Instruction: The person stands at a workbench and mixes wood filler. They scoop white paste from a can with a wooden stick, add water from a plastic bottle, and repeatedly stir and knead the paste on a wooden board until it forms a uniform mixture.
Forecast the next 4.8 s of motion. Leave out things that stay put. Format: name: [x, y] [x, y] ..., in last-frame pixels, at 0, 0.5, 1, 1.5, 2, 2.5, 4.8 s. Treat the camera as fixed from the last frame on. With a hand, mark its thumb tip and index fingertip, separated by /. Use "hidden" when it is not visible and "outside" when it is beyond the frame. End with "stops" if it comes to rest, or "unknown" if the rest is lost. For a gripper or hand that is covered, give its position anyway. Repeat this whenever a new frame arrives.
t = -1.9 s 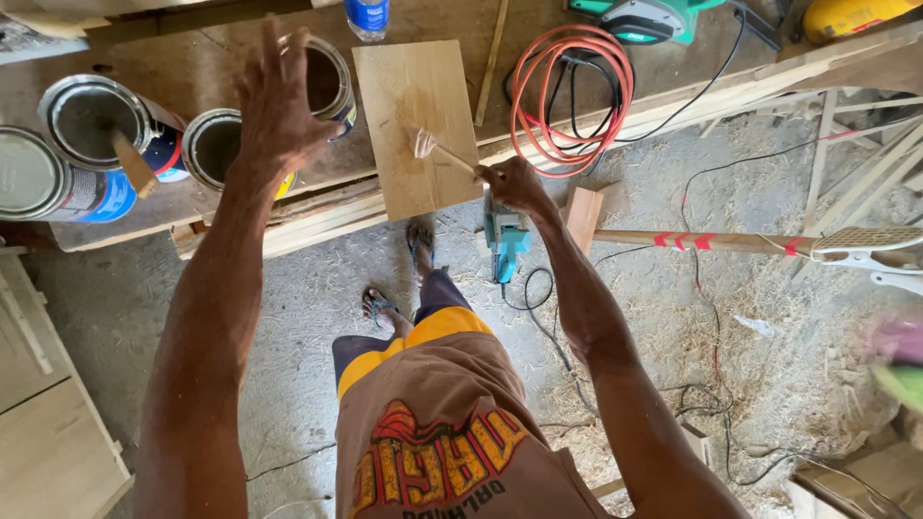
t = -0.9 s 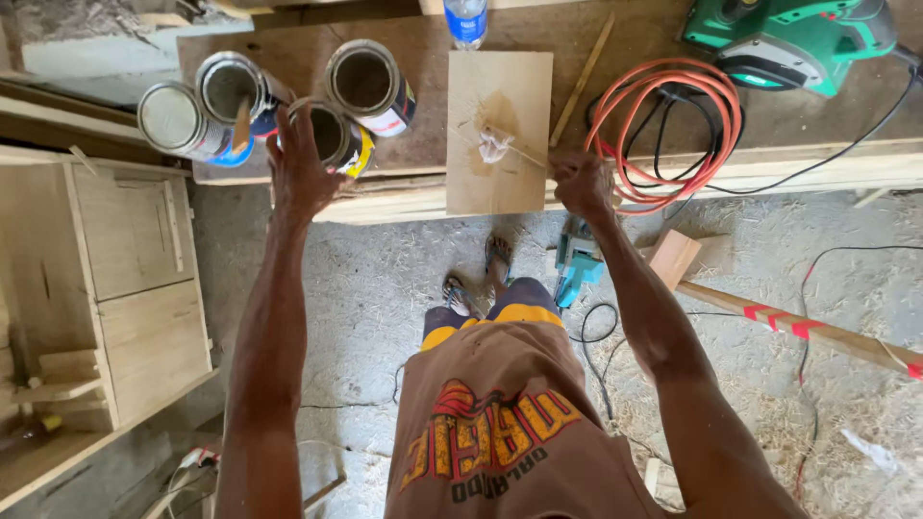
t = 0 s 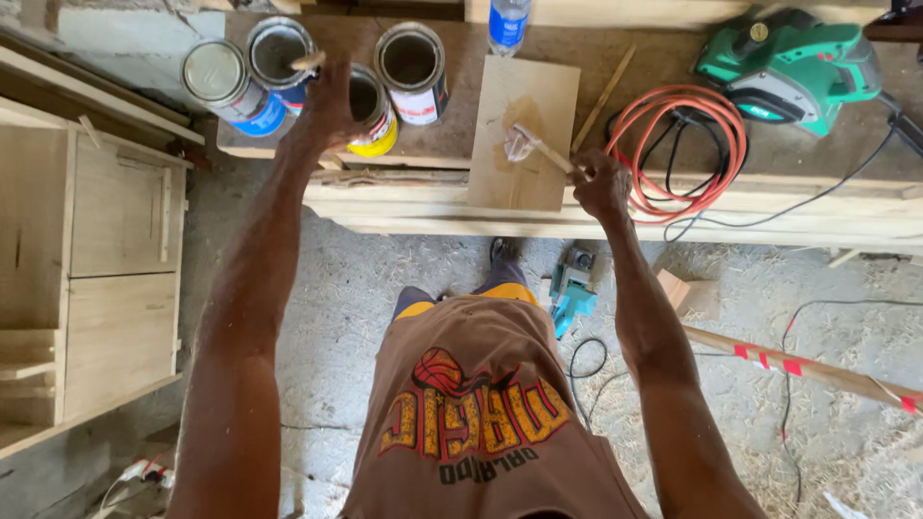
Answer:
flat wooden mixing stick: [551, 154] [546, 159] [543, 160] [546, 159] [542, 158] [549, 152] [527, 188]
open can with navy, white and red label: [412, 72] [412, 72] [434, 67] [436, 84] [418, 81] [408, 72] [408, 72]
left hand: [377, 137]/[350, 34] [342, 149]/[364, 62] [422, 125]/[419, 31] [415, 131]/[453, 58] [407, 120]/[415, 33] [477, 202]/[458, 176] [533, 205]/[528, 205]
right hand: [566, 171]/[572, 157] [569, 179]/[570, 168] [566, 179]/[563, 170] [566, 172]/[561, 171] [563, 172]/[558, 170] [564, 163]/[564, 163] [492, 31]/outside

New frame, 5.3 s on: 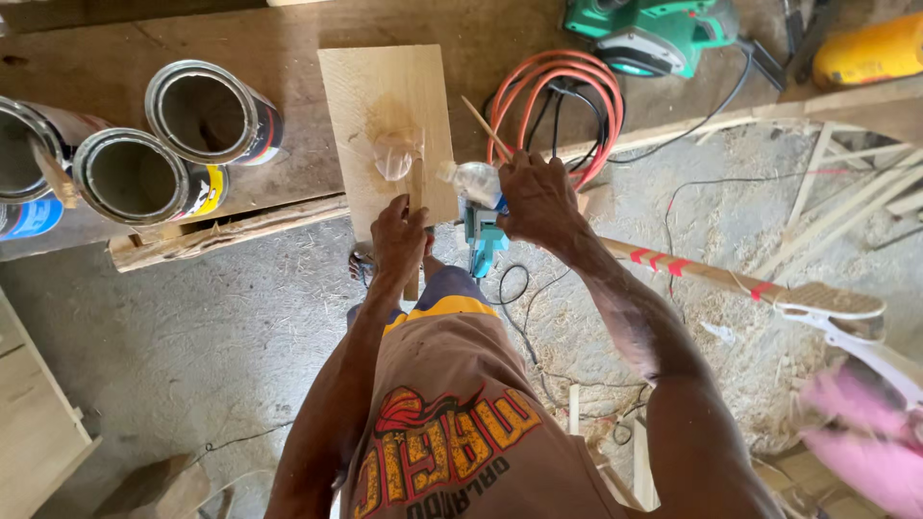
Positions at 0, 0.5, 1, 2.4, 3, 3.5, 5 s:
flat wooden mixing stick: [415, 209] [408, 218] [397, 220] [360, 213] [381, 229] stops
thin wooden stick: [490, 133] [497, 141] [508, 70] [457, 188] [461, 175] [451, 177] [414, 177]
plastic water bottle with blue label: [487, 185] [487, 187] [489, 130] [473, 37] [473, 37] [468, 33] [381, 250]
left hand: [424, 208]/[423, 205] [416, 214]/[418, 215] [391, 205]/[411, 214] [355, 210]/[360, 213] [382, 156]/[355, 136] [487, 56]/outside [381, 212]/[362, 186]
right hand: [501, 220]/[511, 179] [503, 226]/[514, 190] [482, 165]/[502, 120] [467, 207]/[452, 182] [476, 201]/[476, 184] [472, 195]/[465, 176] [444, 191]/[437, 189]

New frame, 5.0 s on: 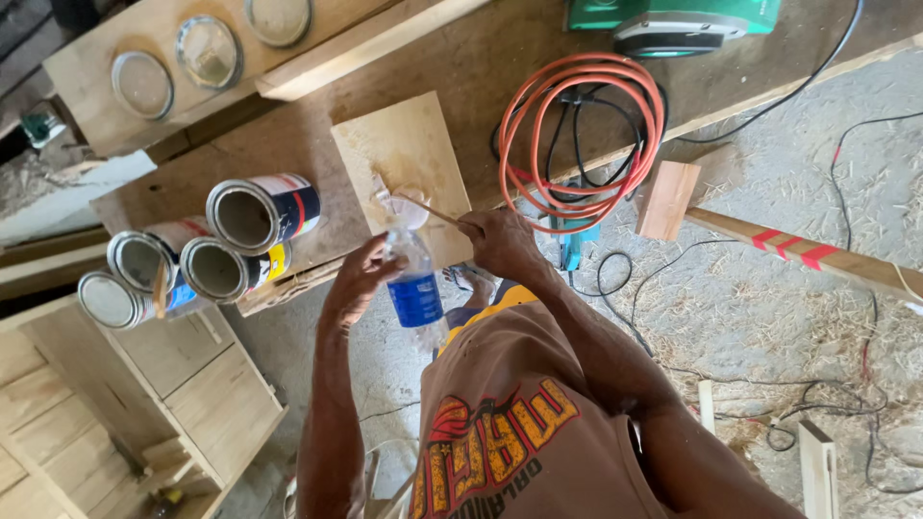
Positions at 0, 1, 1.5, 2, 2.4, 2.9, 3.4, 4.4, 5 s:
flat wooden mixing stick: [382, 190] [405, 253] [396, 269] [391, 278] [385, 277] [386, 278] [387, 278] [393, 271] [395, 283]
thin wooden stick: [440, 215] [452, 239] [426, 247] [430, 237] [445, 254] [428, 253] [448, 260] [440, 256] [443, 237]
plastic water bottle with blue label: [415, 288] [467, 76] stops
left hand: [404, 260]/[396, 230] [403, 224]/[383, 217] [407, 318]/[394, 301] [392, 324]/[380, 306] [380, 325]/[374, 305] [375, 334]/[378, 308] [377, 329]/[380, 306] [373, 320]/[375, 302] [392, 324]/[385, 308]
right hand: [465, 227]/[462, 224] [482, 249]/[470, 238] [464, 259]/[446, 246] [464, 256]/[445, 243] [460, 253]/[445, 242] [455, 264]/[442, 248] [466, 255]/[452, 241] [472, 260]/[453, 244] [474, 257]/[458, 240]

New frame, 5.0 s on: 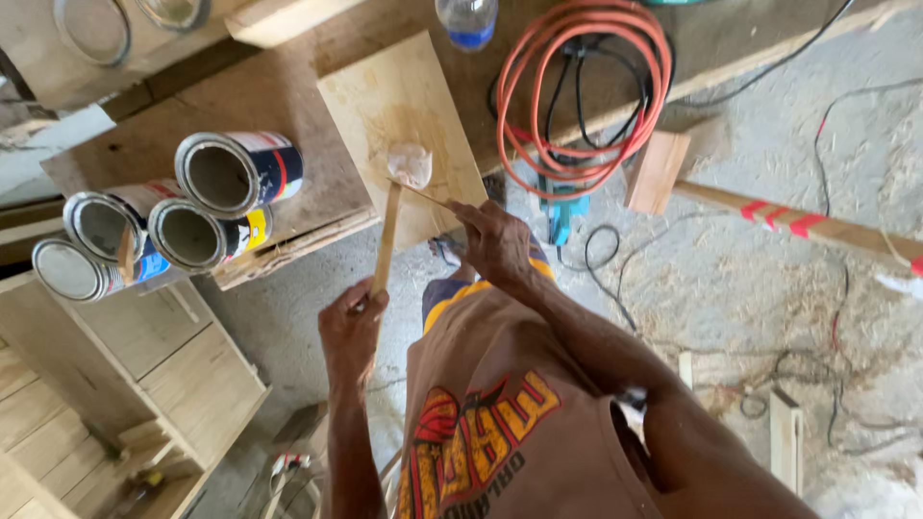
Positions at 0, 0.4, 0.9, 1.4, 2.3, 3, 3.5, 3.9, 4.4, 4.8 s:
flat wooden mixing stick: [385, 252] [385, 269] [382, 264] [382, 261] [341, 191] [341, 119] [234, 145] hidden hidden hidden
thin wooden stick: [437, 202] [445, 199] [445, 196] [453, 165] [486, 110] [507, 110] stops
open can with navy, white and red label: [236, 173] [236, 173] [236, 173] [236, 173] [236, 173] [236, 173] [240, 167] [251, 158] [244, 158] [251, 161]
left hand: [383, 294]/[375, 278] [380, 299]/[384, 286] [369, 294]/[385, 282] [371, 295]/[388, 283] [357, 234]/[358, 222] [380, 201]/[384, 195] [308, 188]/[206, 159] [317, 181]/[219, 156] [309, 184]/[214, 160] [306, 184]/[219, 158]
right hand: [468, 224]/[453, 206] [470, 221]/[458, 198] [462, 213]/[451, 193] [479, 176]/[469, 165] [510, 113]/[505, 101] [366, 175]/[371, 182] [281, 163]/[277, 147] [294, 164]/[289, 153] [265, 159]/[274, 164] [275, 133]/[278, 134]

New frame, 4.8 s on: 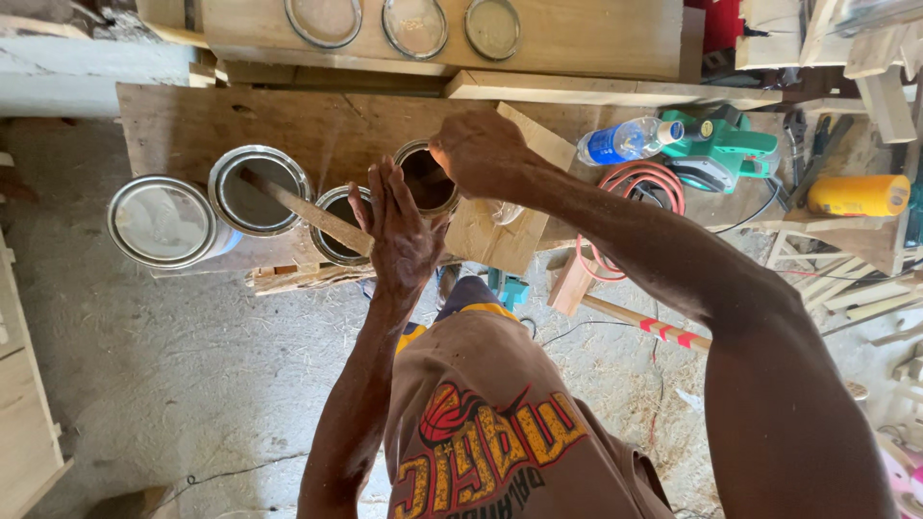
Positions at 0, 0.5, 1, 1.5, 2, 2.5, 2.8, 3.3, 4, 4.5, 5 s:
flat wooden mixing stick: hidden [429, 184] [474, 212] [435, 203] [419, 216] [500, 245] [506, 256] [497, 256] [506, 254] [564, 223] [629, 188]
rectangular wooden mixing board: [512, 190] [512, 190] [512, 190] [512, 190] [512, 190] [512, 190] [512, 190] [501, 186] [494, 185] [504, 188] [504, 188]
left hand: [451, 214]/[393, 166] [447, 207]/[387, 160] [435, 217]/[381, 155] [438, 268]/[416, 246] [442, 328]/[431, 316] [450, 279]/[452, 275] [455, 258]/[458, 255] [447, 258]/[452, 257] [445, 256]/[448, 256] [439, 265]/[432, 255] [427, 249]/[406, 222]
right hand: [452, 164]/[455, 166] [466, 185]/[473, 180] [508, 244]/[510, 229] [462, 240]/[457, 228] [444, 252]/[435, 248] [511, 277]/[511, 261] [527, 283]/[526, 271] [523, 270]/[520, 277] [530, 262]/[542, 282] [607, 237]/[592, 235] [685, 224]/[679, 205]

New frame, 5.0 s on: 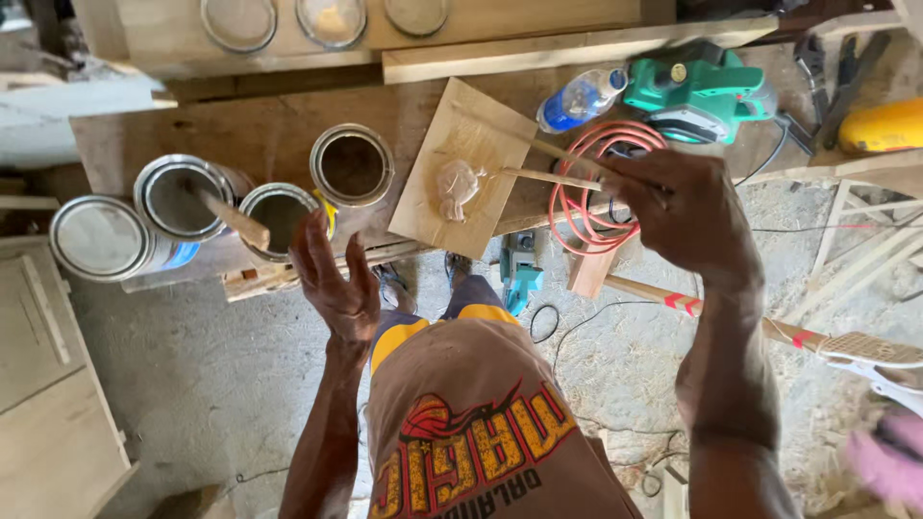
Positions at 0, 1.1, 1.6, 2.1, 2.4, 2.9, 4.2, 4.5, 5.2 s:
flat wooden mixing stick: [548, 147] [541, 160] [459, 186] [419, 149] [457, 188] [469, 183] hidden hidden hidden
left hand: [353, 238]/[320, 212] [432, 279]/[419, 256] [380, 220]/[336, 179] [391, 194]/[324, 140] [392, 194]/[330, 142] [385, 197]/[328, 145] [387, 190]/[314, 145] [388, 189]/[314, 143] [386, 199]/[313, 141]
right hand: [615, 179]/[607, 157] [566, 176]/[563, 167] [502, 199]/[499, 191] [478, 161]/[468, 147] [501, 194]/[496, 182] [514, 201]/[504, 179] [381, 171]/[378, 155] [393, 176]/[390, 159] [392, 184]/[390, 168]

